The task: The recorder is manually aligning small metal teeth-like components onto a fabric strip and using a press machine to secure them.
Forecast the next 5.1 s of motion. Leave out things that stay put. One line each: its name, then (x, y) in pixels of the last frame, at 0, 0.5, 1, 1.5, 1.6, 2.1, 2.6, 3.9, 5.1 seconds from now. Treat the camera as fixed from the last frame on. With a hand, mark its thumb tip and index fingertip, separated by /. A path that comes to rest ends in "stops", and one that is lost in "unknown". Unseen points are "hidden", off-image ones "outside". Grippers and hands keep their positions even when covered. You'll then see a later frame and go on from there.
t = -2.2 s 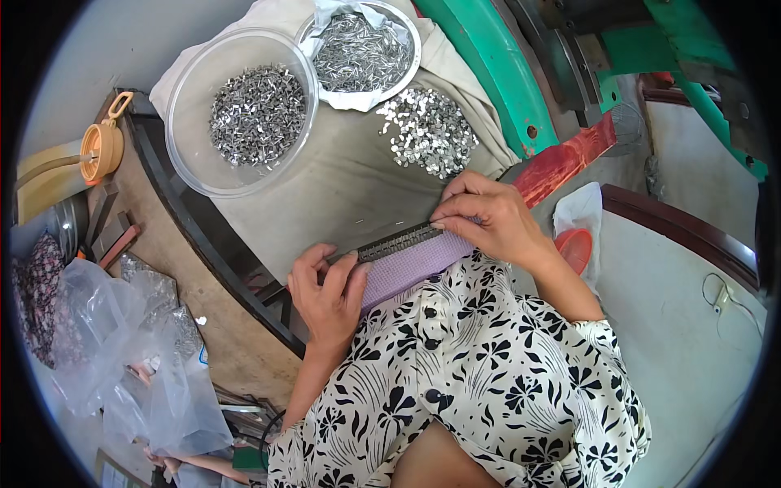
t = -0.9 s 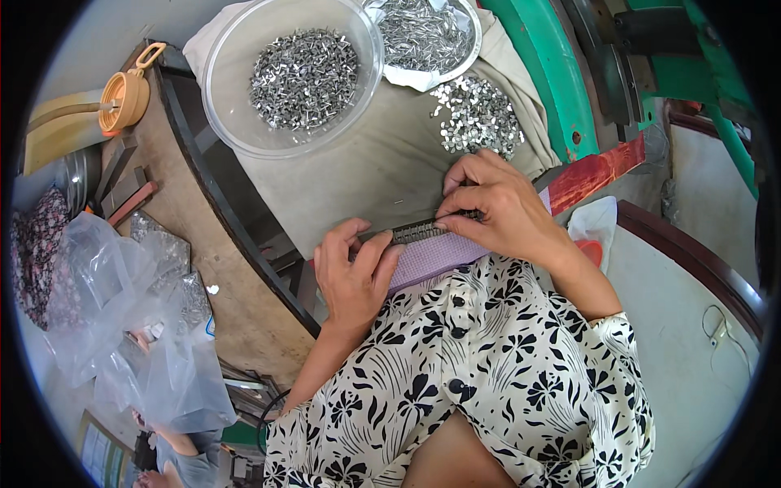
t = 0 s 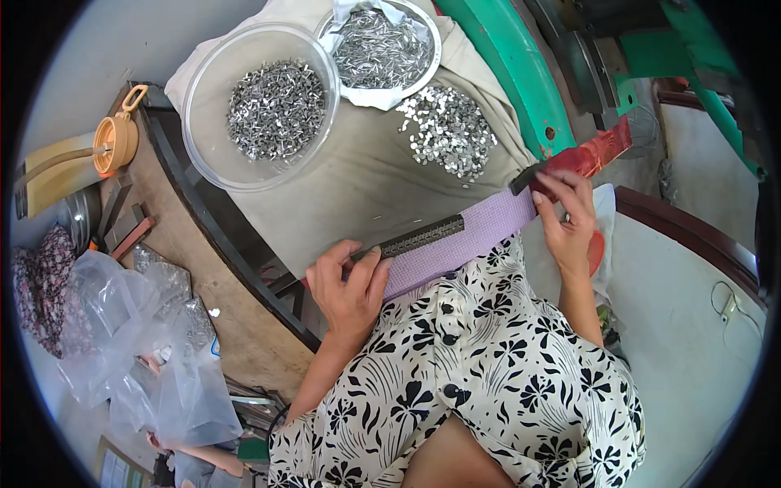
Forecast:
slotted dark metal jig bar: (409, 240) (407, 236) (406, 235) (407, 234) (407, 235) (400, 237) (404, 234) (602, 113) (582, 88)
flat dark metal cover bar: (537, 173) (534, 172) (534, 181) (539, 190) (532, 196) (411, 240) (411, 241) (605, 110) (587, 87)
left hand: (386, 264)/(376, 251) (382, 261)/(372, 249) (381, 260)/(371, 248) (382, 259)/(369, 246) (380, 261)/(368, 245) (369, 252)/(359, 257) (383, 257)/(371, 258) (576, 83)/(591, 74) (555, 128)/(590, 102)
right hand: (536, 197)/(541, 177) (539, 188)/(544, 159) (541, 193)/(543, 171) (540, 206)/(545, 183) (533, 211)/(539, 187) (443, 245)/(435, 224) (447, 242)/(444, 215) (611, 147)/(625, 139) (590, 65)/(586, 63)

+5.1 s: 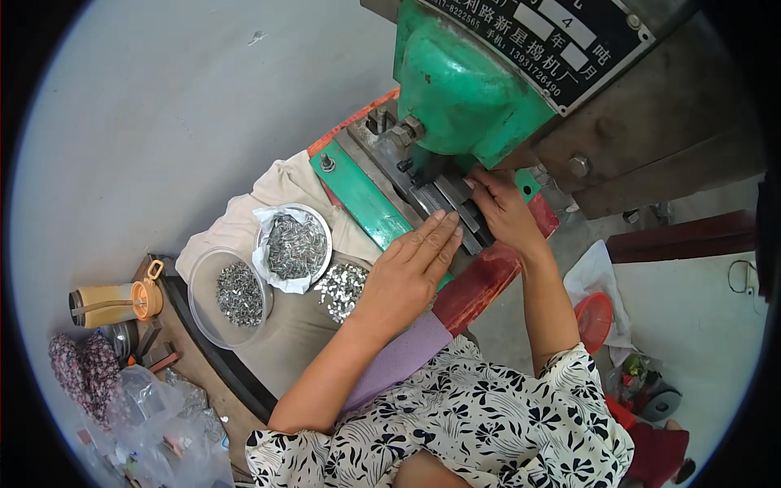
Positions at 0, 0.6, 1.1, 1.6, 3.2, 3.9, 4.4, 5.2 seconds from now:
slotted dark metal jig bar: (458, 215) (441, 215) (430, 212) (424, 195) (445, 224) (466, 212) (471, 205) (480, 202)
flat dark metal cover bar: (461, 211) (445, 212) (436, 208) (428, 193) (450, 222) (469, 209) (475, 202) (484, 198)
left hand: (435, 265)/(457, 230) (467, 247)/(397, 174) (438, 244)/(402, 181) (436, 214)/(396, 155) (450, 252)/(412, 188) (462, 279)/(427, 221) (457, 293)/(436, 246) (455, 300)/(450, 268)
right hand: (464, 186)/(465, 182) (675, 146)/(668, 128) unknown

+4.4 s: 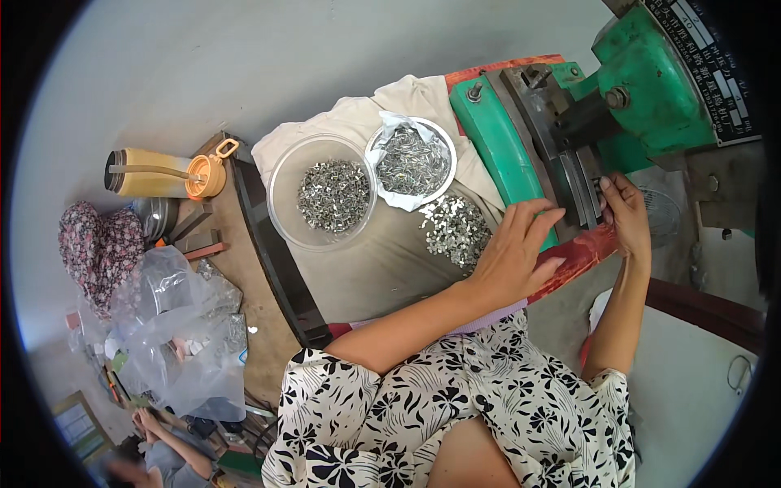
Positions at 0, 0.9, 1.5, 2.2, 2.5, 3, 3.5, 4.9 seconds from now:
slotted dark metal jig bar: (580, 188) (586, 189) (588, 194) (537, 261) (374, 183) (315, 172) (444, 313) (446, 312)
flat dark metal cover bar: (583, 187) (587, 188) (589, 194) (529, 261) (365, 181) (401, 269) (512, 274) (485, 270)
left hand: (552, 263)/(555, 211) (549, 269)/(558, 236) (548, 272)/(554, 245) (504, 242)/(513, 233) (342, 202)/(356, 174) (307, 207)/(312, 184) (428, 322)/(424, 315) (350, 193)/(331, 163)
right hand: (601, 177)/(598, 193) (587, 225)/(596, 227) (596, 235)/(598, 233) (564, 277)/(569, 255) (409, 181)/(401, 140) (456, 249)/(453, 240) (531, 275)/(542, 259) (430, 309)/(433, 300)

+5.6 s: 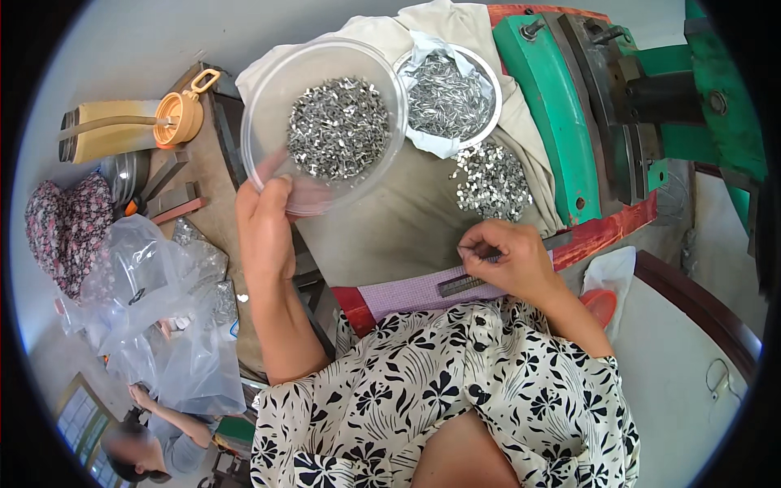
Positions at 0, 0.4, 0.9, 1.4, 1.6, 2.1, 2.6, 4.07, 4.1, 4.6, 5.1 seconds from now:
left hand: (283, 180)/(292, 150) (294, 178)/(302, 157) (428, 237)/(434, 213) (429, 254)/(447, 234) (421, 250)/(427, 232) (436, 225)/(435, 217) (417, 247)/(416, 235) (410, 244)/(413, 228) (410, 244)/(413, 229) (402, 250)/(402, 239) (405, 249)/(405, 239)
right hand: (465, 256)/(466, 246) (457, 266)/(451, 257) (476, 268)/(476, 261) (477, 166)/(472, 149) (485, 234)/(473, 211) (474, 227)/(464, 208) (465, 223)/(464, 213) (471, 279)/(470, 272) (469, 284)/(468, 277) (465, 273)/(459, 263) (464, 257)/(466, 252)

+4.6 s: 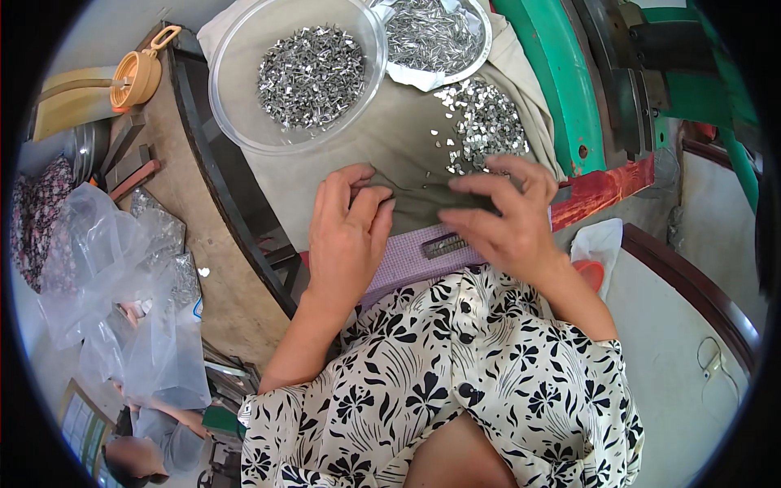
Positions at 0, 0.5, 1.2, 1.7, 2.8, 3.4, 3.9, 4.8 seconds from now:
left hand: (380, 206)/(380, 192) (384, 205)/(384, 193) (420, 261)/(423, 249) (428, 258)/(429, 248) (434, 259)/(438, 249) (429, 267)/(425, 250) (429, 261)/(434, 251) (420, 259)/(417, 237)
right hand: (453, 232)/(447, 220) (452, 213)/(455, 206) (465, 210)/(461, 200) (446, 190)/(450, 182) (468, 184)/(466, 174) (459, 179)/(457, 173) (458, 176)/(458, 168) (475, 185)/(470, 174)

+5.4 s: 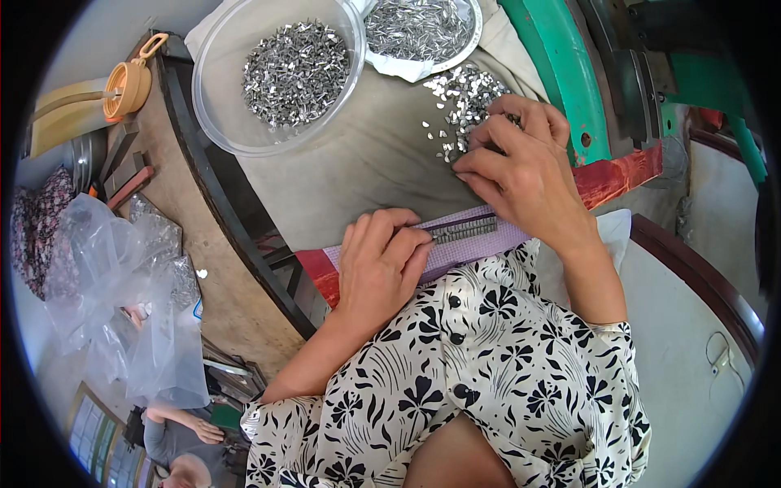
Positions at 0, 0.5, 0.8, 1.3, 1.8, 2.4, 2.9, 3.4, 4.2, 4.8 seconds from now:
left hand: (423, 250)/(421, 239) (424, 251)/(421, 238) (418, 253)/(412, 238) (418, 246)/(415, 231) (447, 178)/(452, 165) (409, 193)/(408, 185) (416, 210)/(411, 200) (433, 248)/(435, 236) (436, 253)/(431, 230) (425, 259)/(427, 238)
right hand: (473, 176)/(471, 166) (472, 189)/(470, 180) (498, 192)/(497, 179) (481, 187)/(481, 178) (484, 187)/(485, 175) (472, 244)/(470, 234) (461, 170)/(464, 158) (473, 168)/(474, 157) (469, 173)/(460, 161) (457, 166)/(459, 154)

